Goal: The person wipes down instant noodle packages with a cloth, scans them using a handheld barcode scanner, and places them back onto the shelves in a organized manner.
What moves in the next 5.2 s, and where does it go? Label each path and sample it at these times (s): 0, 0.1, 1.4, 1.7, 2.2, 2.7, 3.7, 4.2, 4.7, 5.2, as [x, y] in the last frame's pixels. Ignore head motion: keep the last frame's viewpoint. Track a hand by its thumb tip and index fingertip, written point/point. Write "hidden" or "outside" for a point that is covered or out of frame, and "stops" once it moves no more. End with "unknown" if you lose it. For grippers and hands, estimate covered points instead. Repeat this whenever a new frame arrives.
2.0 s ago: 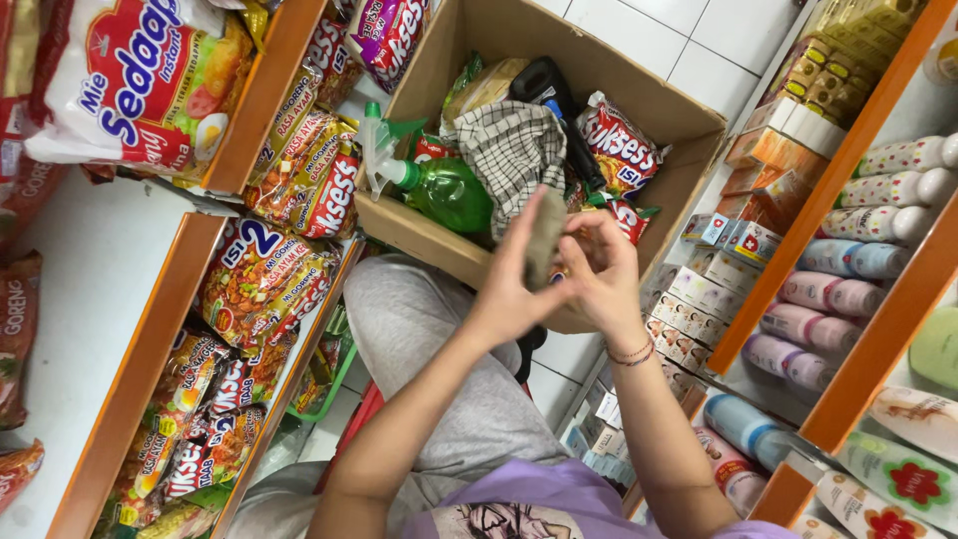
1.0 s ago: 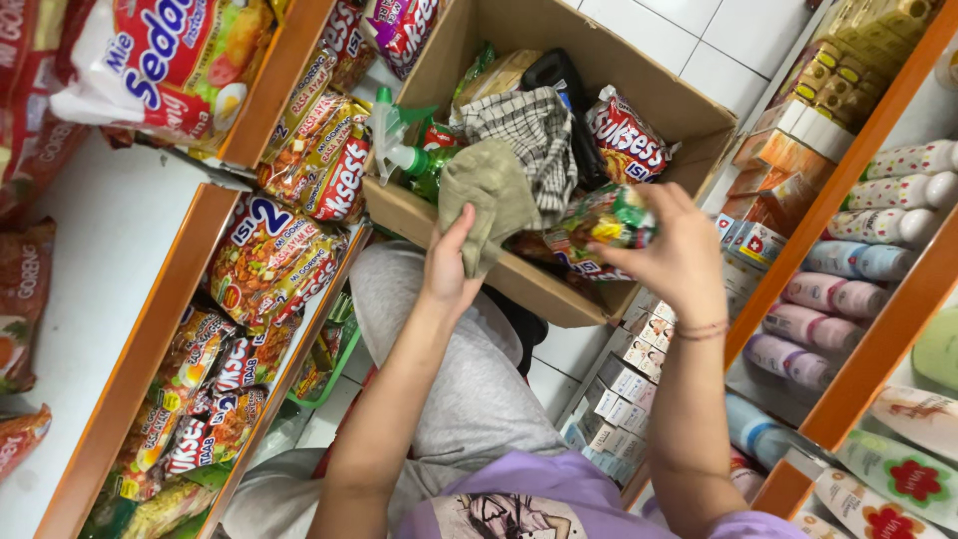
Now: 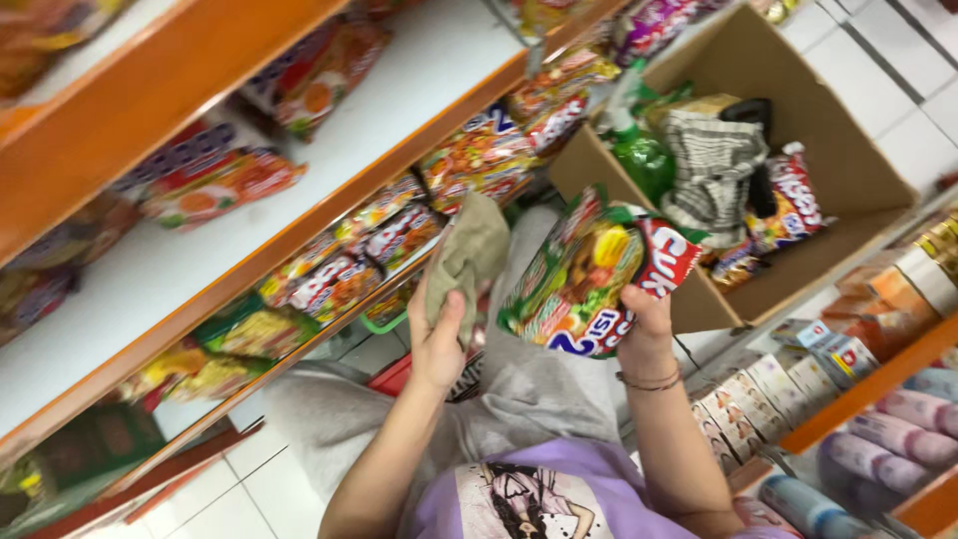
olive green cloth: [467, 262] [461, 276] [277, 355] [382, 364] [313, 338] [361, 338] [429, 292] [603, 303] [768, 253] [737, 252]
checkered cloth: [711, 172] [711, 172] [711, 172] [711, 172] [711, 172] [711, 172] [711, 172] [711, 172] [711, 172] [709, 153]
green and red Sukses's noodle pack: [599, 277] [548, 296] [402, 312] [431, 255] [459, 311] [477, 268] [526, 309] [742, 274] [904, 307] [904, 305]
left hand: [467, 294]/[459, 242] [496, 342]/[457, 253] [369, 360]/[315, 297] [454, 407]/[442, 362] [379, 372]/[335, 298] [439, 364]/[406, 312] [493, 329]/[468, 266] [592, 348]/[619, 301] [723, 287]/[756, 246] [694, 214]/[753, 138]
right hand: [620, 294]/[619, 231] [567, 313]/[574, 230] [428, 357]/[402, 282] [493, 268]/[446, 243] [520, 280]/[461, 241] [468, 292]/[468, 251] [546, 301]/[505, 271] [819, 283]/[785, 226] [942, 345]/[927, 289] [955, 344]/[932, 285]

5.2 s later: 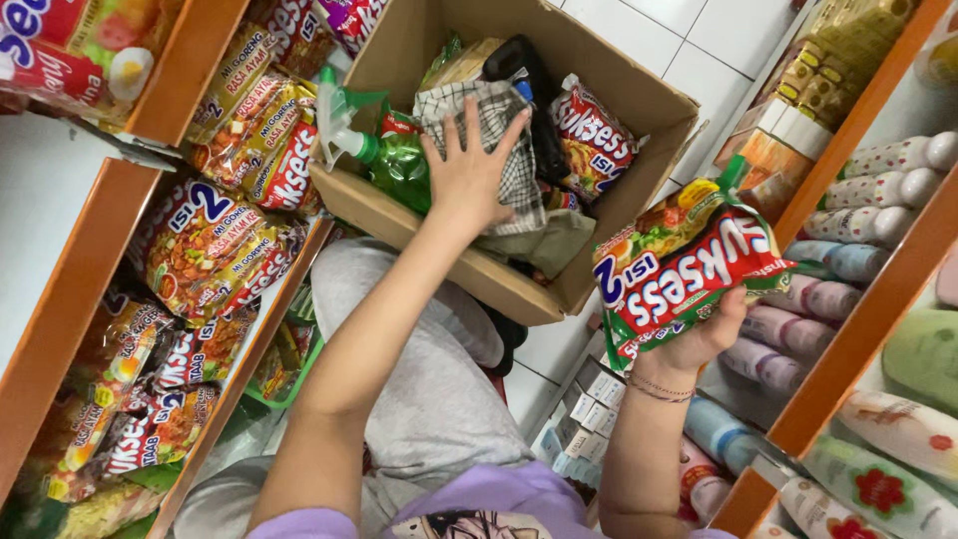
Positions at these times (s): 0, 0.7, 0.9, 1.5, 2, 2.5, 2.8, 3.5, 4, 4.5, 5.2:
checkered cloth: [482, 150] [526, 273] [519, 346] [369, 319] [335, 336] [332, 305] [404, 340] [454, 156] [465, 181] stops
green and red Sukses's noodle pack: [689, 266] [594, 326] [594, 254] [508, 318] [420, 325] [479, 350] [529, 286] [623, 301] [623, 240] [605, 248] [496, 352]
black barcode scanner: [531, 97] [531, 97] [531, 97] [531, 97] [531, 97] [531, 97] [531, 97] [531, 97] [523, 98] [520, 122] [371, 309]
left hand: [511, 203]/[527, 111] [552, 365]/[563, 290] [508, 427]/[540, 378] [387, 376]/[373, 300] [375, 392]/[337, 294] [391, 385]/[358, 308] [430, 427]/[423, 368] [527, 203]/[503, 117] [562, 142]/[529, 140] [519, 174]/[509, 113] [412, 376]/[393, 327]
right hand: [744, 291]/[722, 223] [598, 299]/[574, 258] [606, 297]/[572, 259] [569, 299]/[495, 249] [479, 313]/[494, 256] [496, 367]/[454, 306] [569, 296]/[511, 260] [694, 317]/[641, 257] [665, 262]/[624, 228] [639, 305]/[622, 244] [541, 337]/[530, 274]

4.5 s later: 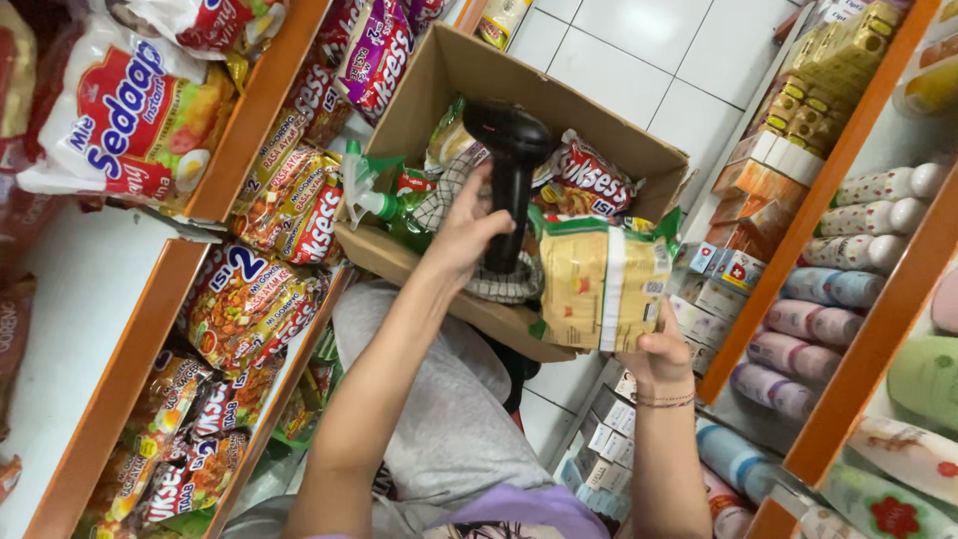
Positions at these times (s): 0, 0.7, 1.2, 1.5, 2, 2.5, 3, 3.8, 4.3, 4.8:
green and red Sukses's noodle pack: [605, 284] [496, 404] [413, 435] [346, 494] [289, 535] [336, 463] [336, 450] [454, 423] [553, 382] [443, 424]
black barcode scanner: [509, 172] [372, 369] [262, 479] [198, 506] outside outside outside [280, 411] [470, 256] [478, 267]
left hand: [512, 221]/[499, 163] [413, 434]/[393, 386] [320, 509]/[291, 475] outside/[250, 501] outside outside outside [320, 455]/[262, 398] [470, 273]/[472, 250] [388, 441]/[380, 368]
right hand: [643, 341]/[623, 278] [539, 386]/[527, 320] [442, 407]/[434, 354] [386, 425]/[376, 370] [325, 453]/[322, 415] [346, 416]/[343, 388] [347, 409]/[342, 384] [510, 408]/[512, 371] [617, 400]/[630, 366] [470, 473]/[494, 477]

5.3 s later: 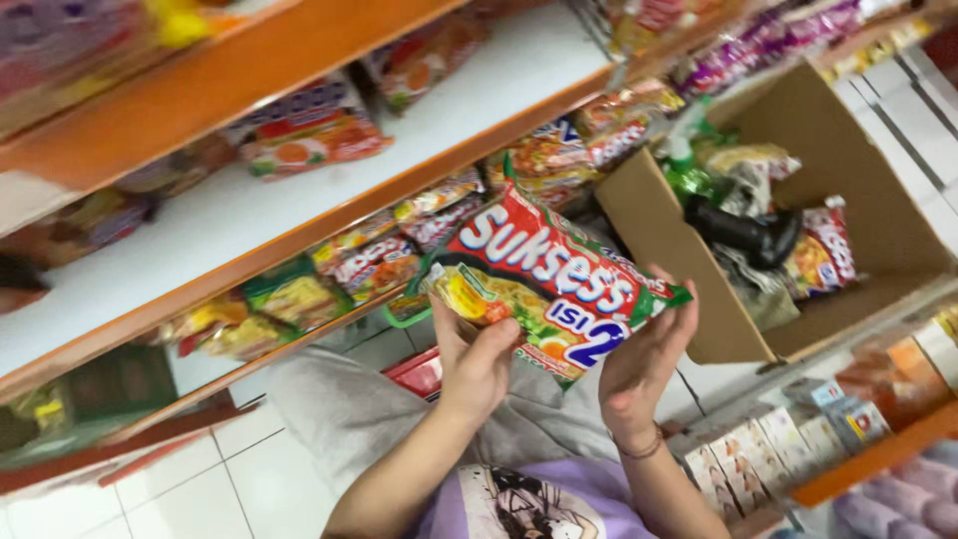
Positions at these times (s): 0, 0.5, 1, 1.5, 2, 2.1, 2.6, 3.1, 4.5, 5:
green and red Sukses's noodle pack: [542, 284] [346, 370] outside outside outside outside outside hidden hidden hidden
open cardboard box of supplies: [775, 217] [775, 217] [775, 217] [775, 217] [775, 217] [775, 217] [775, 217] [775, 217] [775, 217] [736, 223]
left hand: [511, 328]/[467, 268] [280, 455]/[187, 414] outside outside outside outside outside [394, 362]/[371, 339] [555, 269]/[553, 243] [672, 95]/[677, 78]
right hand: [607, 402]/[689, 288] [407, 401]/[402, 335] outside outside outside outside outside [448, 306]/[442, 281] [724, 319]/[736, 329] [771, 337]/[766, 368]

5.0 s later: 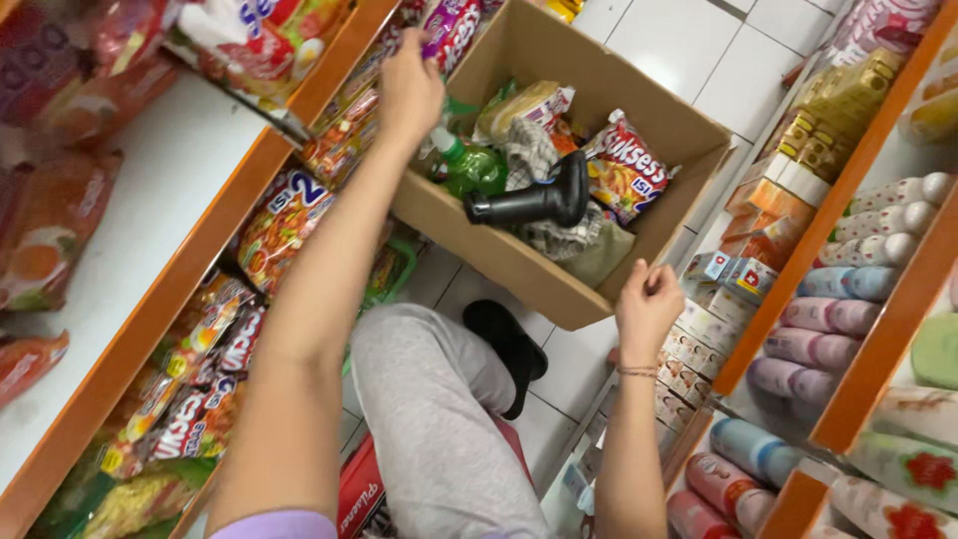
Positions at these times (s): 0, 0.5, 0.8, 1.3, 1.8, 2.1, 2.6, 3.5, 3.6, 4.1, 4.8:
olive green cloth: [602, 255] [602, 255] [609, 229] [648, 226] [702, 304] [564, 446] outside outside outside outside outside
checkered cloth: [546, 187] [546, 187] [555, 167] [581, 164] [572, 267] [378, 477] outside outside outside outside outside
black barcode scanner: [536, 199] [536, 199] [534, 175] [572, 184] [594, 336] outside outside outside outside outside outside
open cardboard box of supplies: [557, 165] [545, 176] [553, 177] [560, 177] [535, 267] [436, 376] [312, 486] [273, 493] [272, 492] [275, 477] [249, 497]
red and white Sukses's noodle pack: [624, 168] [624, 168] [629, 147] [651, 131] [665, 169] [468, 332] outside outside outside outside outside
left hand: [429, 64]/[425, 43] [444, 66]/[442, 69] [463, 82]/[447, 79] [470, 65]/[451, 73] [350, 210]/[301, 244] [143, 510]/[125, 528] outside outside outside outside outside
right hand: [642, 260]/[650, 293] [627, 255]/[630, 284] [641, 249]/[639, 278] [705, 247]/[701, 269] [771, 316]/[764, 343] [673, 398]/[683, 409] [414, 453]/[455, 449] [281, 464]/[319, 446] [282, 466]/[321, 452] [320, 438]/[355, 430] [310, 444]/[345, 436]

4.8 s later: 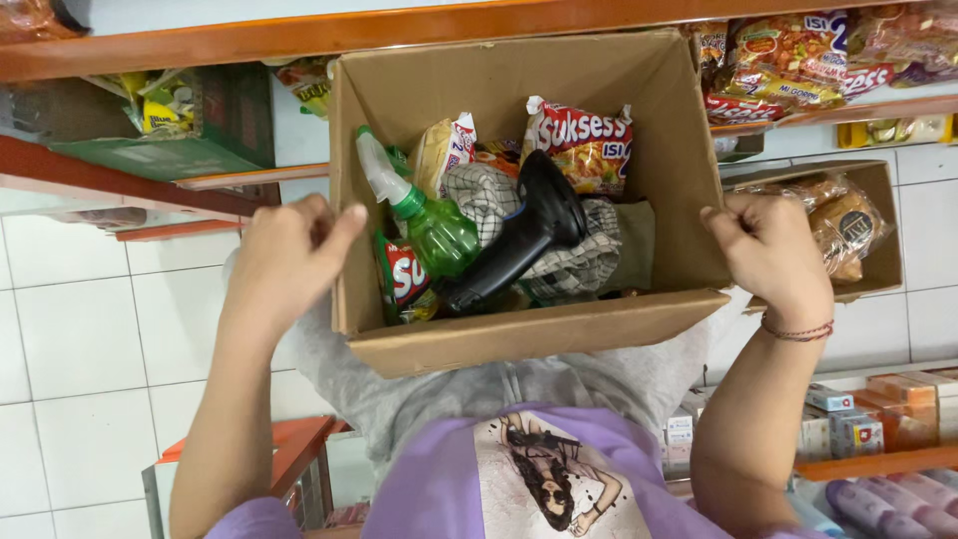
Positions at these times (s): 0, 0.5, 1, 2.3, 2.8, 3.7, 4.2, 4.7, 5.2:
olive green cloth: [633, 246] [637, 235] [642, 233] [634, 263] [628, 276] [643, 263] hidden hidden hidden
checkered cloth: [509, 217] [522, 220] [527, 215] [544, 266] [536, 285] [572, 261] stops
black barcode scanner: [519, 232] [519, 215] [524, 209] [513, 182] [506, 199] [549, 217] stops
open cardboard box of supplies: [521, 202] [530, 186] [539, 180] [538, 212] [527, 242] [532, 230] stops
red and white Sukses's noodle pack: [581, 147] [583, 144] [588, 136] [593, 160] [588, 171] [629, 151] [615, 168] [600, 150] [714, 93]
left hand: [361, 212]/[327, 240] [404, 315]/[381, 310] [413, 312]/[386, 311] [354, 206]/[336, 222] [351, 254]/[328, 269] [590, 155]/[585, 143] [604, 158]/[608, 85] [582, 70]/[575, 64] [618, 280]/[605, 252]
right hand: [710, 213]/[726, 233] [713, 190]/[736, 211] [716, 195]/[739, 215] [715, 229]/[729, 254] [700, 257]/[718, 286] [642, 176]/[667, 115] [596, 244]/[609, 143] [583, 227]/[605, 123] [635, 158]/[723, 94]

